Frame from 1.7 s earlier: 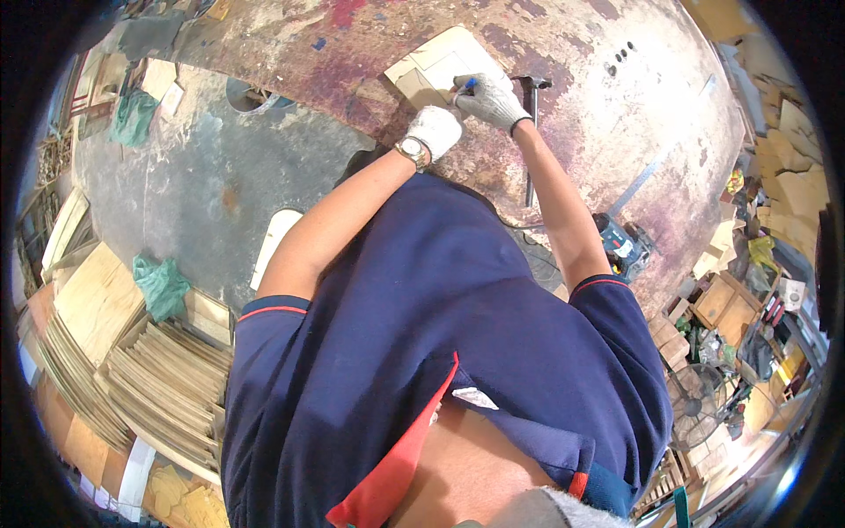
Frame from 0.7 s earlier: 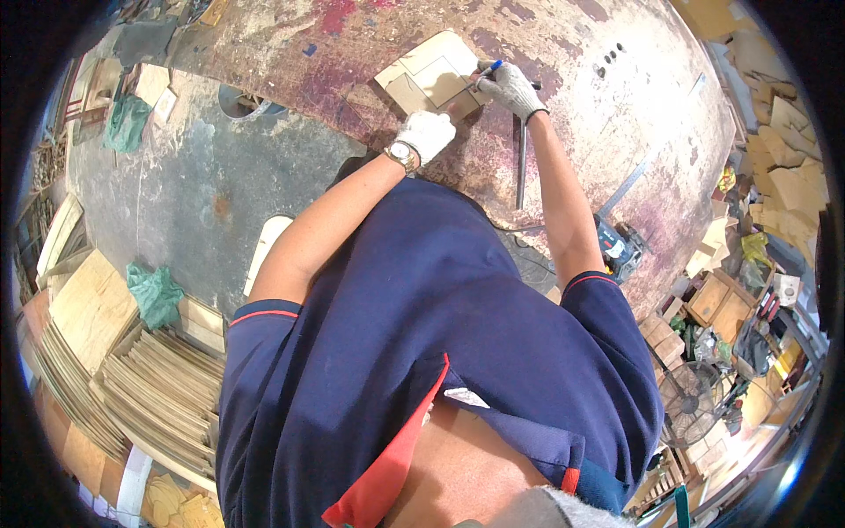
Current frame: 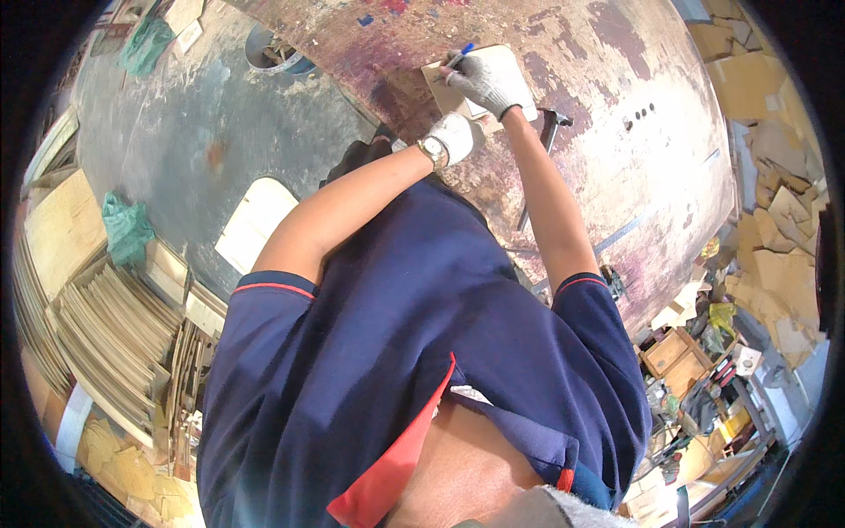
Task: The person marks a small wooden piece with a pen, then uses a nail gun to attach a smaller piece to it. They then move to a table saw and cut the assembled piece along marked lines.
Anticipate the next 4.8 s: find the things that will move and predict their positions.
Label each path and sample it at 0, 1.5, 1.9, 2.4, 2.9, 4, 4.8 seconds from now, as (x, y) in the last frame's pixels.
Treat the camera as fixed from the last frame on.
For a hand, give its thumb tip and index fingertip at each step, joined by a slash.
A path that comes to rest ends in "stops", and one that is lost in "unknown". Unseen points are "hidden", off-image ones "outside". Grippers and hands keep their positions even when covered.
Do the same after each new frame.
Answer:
blue-capped pen: (458, 58) (450, 54) (467, 55) (474, 54) (474, 52) (499, 58) (498, 176)
L-shaped cardboard template: (446, 96) (443, 96) (445, 95) (447, 94) (446, 94) (448, 91) (415, 7)
left hand: (484, 132)/(477, 127) (482, 136)/(473, 135) (487, 124)/(476, 129) (489, 128)/(477, 125) (487, 128)/(479, 124) (480, 130)/(479, 124) (388, 47)/(385, 56)
right hand: (450, 76)/(451, 67) (441, 71)/(444, 67) (456, 68)/(465, 66) (458, 64)/(464, 63) (459, 65)/(464, 64) (475, 59)/(476, 64) (486, 178)/(484, 168)

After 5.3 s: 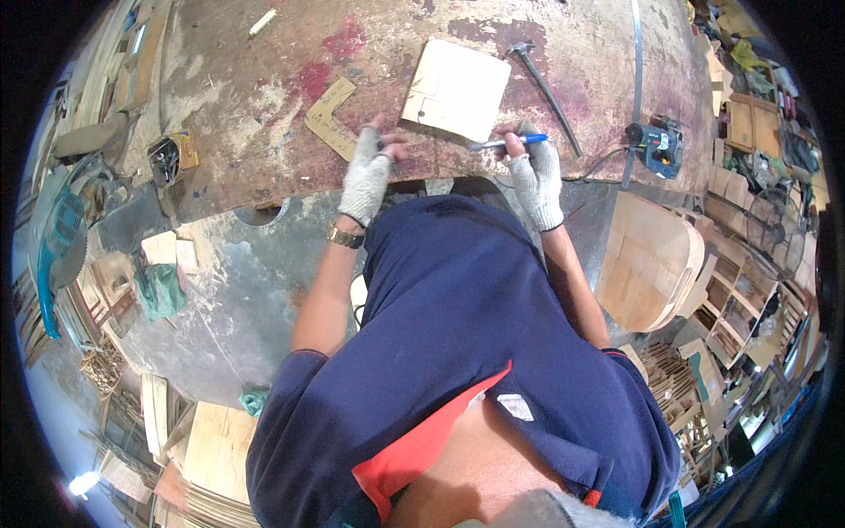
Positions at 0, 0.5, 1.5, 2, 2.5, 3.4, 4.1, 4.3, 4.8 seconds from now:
blue-capped pen: (510, 141) (457, 141) (556, 141) hidden hidden hidden hidden hidden hidden
L-shaped cardboard template: (325, 120) (325, 120) (325, 120) (334, 119) (368, 108) (674, 326) (625, 418) (638, 412) (667, 410)
left hand: (391, 144)/(384, 117) (410, 165)/(412, 110) (367, 119)/(340, 105) (330, 127)/(296, 109) (341, 113)/(337, 103) (490, 157)/(484, 152) (594, 344)/(590, 330) (608, 343)/(605, 338) (641, 367)/(641, 364)
right hand: (512, 133)/(502, 136) (458, 135)/(460, 140) (586, 130)/(563, 132) unknown

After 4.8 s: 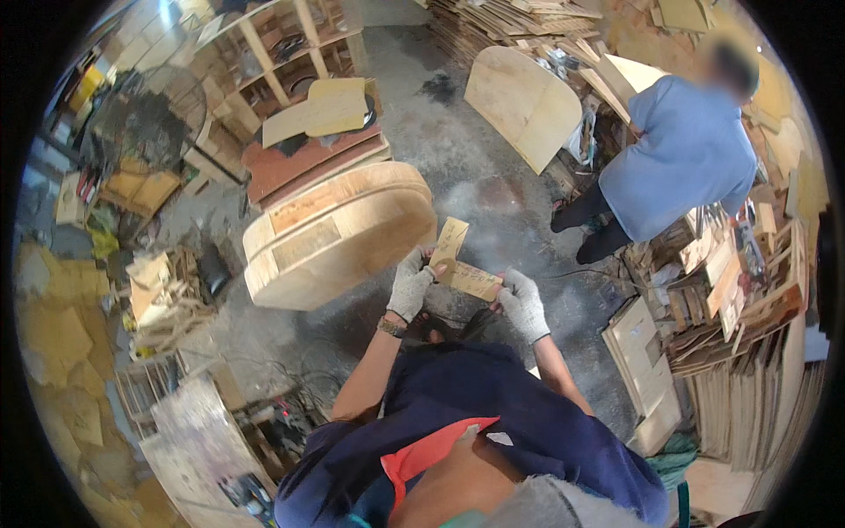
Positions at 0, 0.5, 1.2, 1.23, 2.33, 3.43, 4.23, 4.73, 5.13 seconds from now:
L-shaped cardboard template: (457, 267) (448, 165) (435, 101) (433, 99) (417, 4) outside outside outside outside
left hand: (442, 269)/(440, 261) (432, 170)/(435, 169) (425, 99)/(425, 100) (422, 96)/(422, 97) (412, 3)/(414, 6) outside outside outside outside
right hand: (500, 288)/(495, 283) (481, 201)/(476, 200) (519, 154)/(514, 163) (520, 151)/(515, 160) (481, 2)/(484, 6) outside outside outside outside

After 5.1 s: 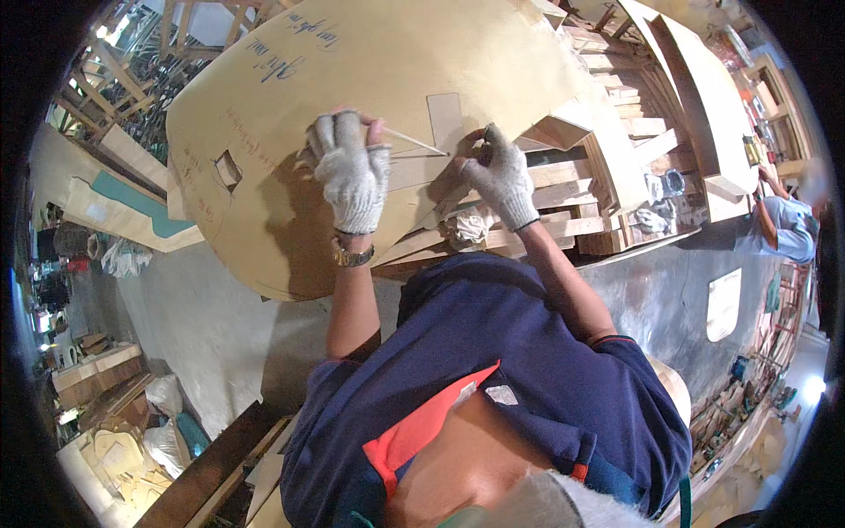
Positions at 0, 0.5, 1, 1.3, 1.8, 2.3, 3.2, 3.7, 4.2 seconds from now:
left hand: (381, 125)/(363, 126) (377, 142)/(356, 140) (443, 200)/(435, 184) (592, 285)/(579, 282) (684, 400)/(680, 393) (725, 372)/(726, 367) (715, 299)/(714, 296) (735, 313)/(735, 310) (749, 326)/(748, 321)
right hand: (463, 156)/(474, 143) (474, 173)/(490, 162) (520, 228)/(537, 222) (592, 286)/(603, 284) (649, 374)/(647, 375) (674, 386)/(673, 389) (672, 406)/(667, 404) (697, 400)/(695, 397) (727, 399)/(723, 403)

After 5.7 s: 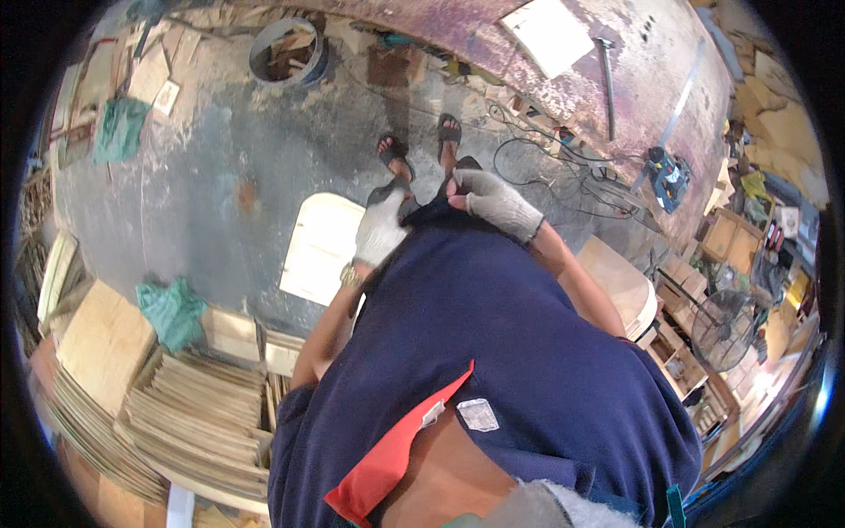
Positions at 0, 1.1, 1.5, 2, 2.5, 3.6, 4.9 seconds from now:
left hand: (408, 226)/(402, 210) (468, 240)/(473, 236) (468, 208)/(478, 197) (391, 163)/(391, 167) (372, 262)/(371, 260) (400, 264)/(391, 259) (421, 64)/(407, 61)
right hand: (454, 206)/(456, 203) (472, 190)/(461, 191) (478, 178)/(470, 171) (539, 202)/(540, 204) (545, 231)/(546, 228) (570, 226)/(567, 222) (561, 194)/(567, 205)

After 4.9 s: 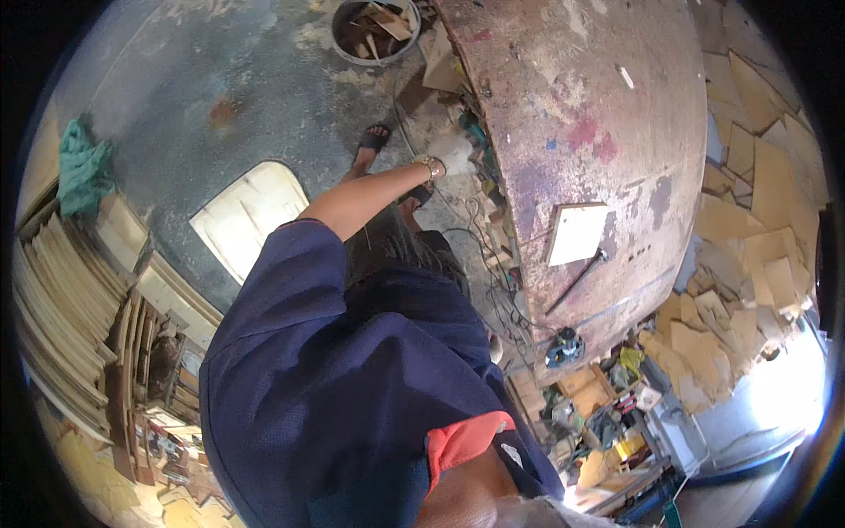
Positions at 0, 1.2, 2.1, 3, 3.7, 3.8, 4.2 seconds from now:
green nail gun: (479, 145) (435, 202) (569, 171) (556, 166) stops
yellow nail gun: hidden hidden hidden (454, 213) (431, 214) (428, 212) (433, 179)
thin black air hose: hidden (479, 249) (484, 252) (456, 260) (455, 254) (455, 263) (524, 247)
left hand: (473, 167)/(465, 150) (448, 217)/(431, 214) (482, 225)/(477, 207) (467, 235)/(461, 232) (411, 207)/(415, 214) (404, 203)/(408, 210) (443, 200)/(436, 192)
right hand: (488, 329)/(485, 335) (446, 268)/(457, 254) (557, 201)/(550, 186) (446, 282)/(454, 265) (448, 249)/(446, 257) (466, 251)/(461, 259) (531, 217)/(533, 233)

